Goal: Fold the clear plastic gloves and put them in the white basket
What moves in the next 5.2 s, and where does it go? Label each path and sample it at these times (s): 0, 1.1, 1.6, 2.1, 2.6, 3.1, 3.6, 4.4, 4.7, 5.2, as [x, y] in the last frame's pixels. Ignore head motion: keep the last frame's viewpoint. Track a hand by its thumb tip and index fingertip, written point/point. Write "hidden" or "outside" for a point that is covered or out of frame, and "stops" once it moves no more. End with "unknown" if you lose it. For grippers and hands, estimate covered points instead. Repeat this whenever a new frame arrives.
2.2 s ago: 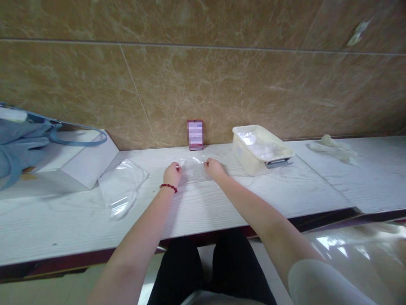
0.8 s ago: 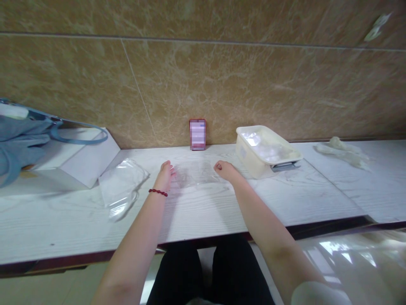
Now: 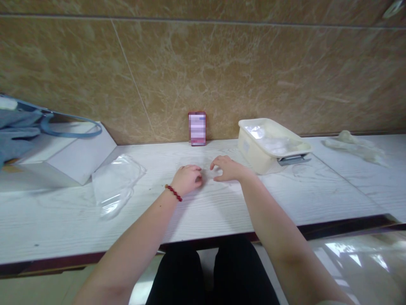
clear plastic glove: [204, 169] [187, 158] [194, 168] [195, 168] [198, 167] [195, 163] [196, 161] [197, 157] [200, 157] [198, 164]
left hand: [202, 181]/[202, 180] [178, 150]/[185, 147] [185, 159]/[192, 158] [181, 158]/[185, 158] [187, 167]/[186, 160] [185, 161]/[187, 155] [189, 169]/[189, 155] [195, 164]/[189, 151] [193, 161]/[185, 147] [196, 167]/[196, 162]
right hand: [216, 180]/[211, 170] [206, 155]/[202, 152] [203, 161]/[201, 160] [206, 161]/[206, 160] [205, 158]/[206, 155] [201, 165]/[200, 160] [203, 166]/[202, 156] [199, 161]/[199, 160] stops

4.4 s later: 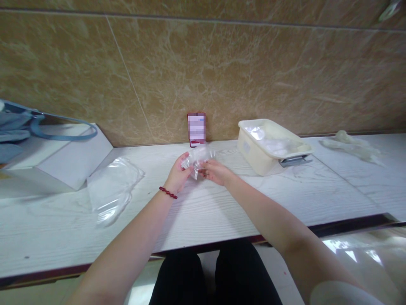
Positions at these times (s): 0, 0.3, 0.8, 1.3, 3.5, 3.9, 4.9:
clear plastic glove: [198, 159] [201, 159] [199, 167] [206, 165] [287, 143] [287, 143] hidden
left hand: [196, 167]/[190, 153] [194, 164]/[185, 150] [197, 170]/[197, 165] [198, 174]/[198, 168] [256, 137]/[251, 138] [150, 190]/[149, 184] [122, 201]/[117, 193]
right hand: [199, 164]/[200, 162] [201, 162]/[202, 161] [202, 162]/[200, 162] [213, 154]/[216, 156] [318, 137]/[319, 136] [267, 166]/[264, 165] [220, 176]/[216, 175]

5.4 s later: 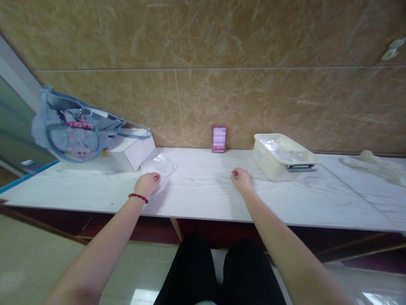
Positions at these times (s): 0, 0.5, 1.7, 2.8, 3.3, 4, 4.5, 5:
clear plastic glove: hidden hidden [156, 169] [118, 177] [133, 184] [184, 172] [213, 147] [220, 170]
left hand: [159, 177]/[159, 177] [169, 174]/[166, 171] [153, 162]/[152, 160] [101, 167]/[104, 160] [117, 167]/[119, 165] [173, 151]/[171, 148] [200, 125]/[200, 125] [205, 166]/[207, 166]
right hand: [235, 175]/[232, 174] [234, 175]/[232, 174] [168, 171]/[165, 167] [146, 177]/[149, 167] [153, 166]/[149, 156] [201, 147]/[204, 147] [229, 126]/[230, 126] [238, 163]/[235, 162]

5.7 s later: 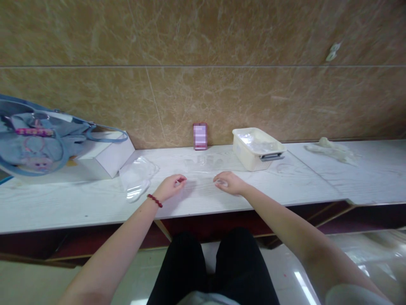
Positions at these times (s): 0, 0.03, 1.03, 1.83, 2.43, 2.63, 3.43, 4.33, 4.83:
clear plastic glove: [202, 170] [202, 170] [201, 173] [200, 178] [198, 177] [198, 176] [194, 175] [197, 176] [198, 176]
left hand: [185, 182]/[187, 181] [185, 179]/[187, 178] [185, 154]/[182, 149] [187, 160]/[188, 160] [188, 157]/[185, 150] [185, 157]/[185, 150] [175, 167]/[176, 169] [186, 165]/[186, 164] [189, 176]/[189, 170]
right hand: [216, 184]/[213, 182] [216, 181]/[213, 179] [200, 156]/[196, 151] [195, 163]/[194, 160] [192, 158]/[190, 152] [191, 157]/[190, 152] [192, 177]/[188, 177] [199, 171]/[195, 173] [202, 170]/[198, 173]

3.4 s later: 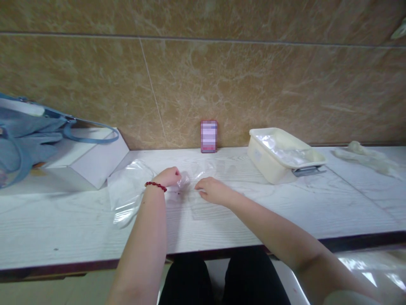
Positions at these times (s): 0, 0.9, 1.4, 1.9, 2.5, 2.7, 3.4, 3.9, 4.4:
clear plastic glove: [203, 188] [207, 190] [207, 189] [209, 189] [211, 190] [213, 189] [215, 187] [219, 186] [222, 185]
left hand: [179, 177]/[179, 179] [192, 175]/[192, 173] [196, 190]/[196, 180] [196, 193]/[196, 180] [191, 198]/[194, 185] [193, 187]/[195, 179] [207, 172]/[209, 169] [225, 188]/[226, 179] [220, 174]/[221, 166]
right hand: [201, 192]/[195, 190] [209, 183]/[204, 185] [213, 182]/[207, 186] [215, 181]/[211, 186] [221, 181]/[213, 185] [230, 170]/[223, 169] [231, 167]/[230, 166] [232, 177]/[233, 161] [230, 176]/[224, 161]

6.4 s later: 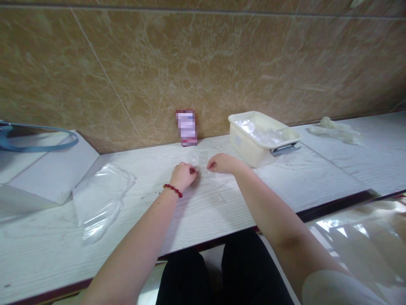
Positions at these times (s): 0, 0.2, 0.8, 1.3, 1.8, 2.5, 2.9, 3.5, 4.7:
clear plastic glove: [204, 179] [204, 179] [205, 180] [198, 179] [197, 178] [195, 186] [197, 186] [197, 181] [192, 167]
left hand: [196, 171]/[194, 172] [195, 171]/[195, 173] [208, 180]/[209, 172] [183, 174]/[184, 171] [173, 220]/[180, 211] [173, 213]/[179, 208] [182, 216]/[186, 200] [182, 207]/[191, 197] [176, 164]/[175, 165]
right hand: [213, 170]/[208, 170] [214, 170]/[208, 167] [213, 171]/[208, 167] [214, 172]/[209, 167] [221, 169]/[215, 166] [219, 208]/[215, 196] [223, 203]/[219, 202] [220, 190]/[211, 184] [208, 164]/[209, 165]

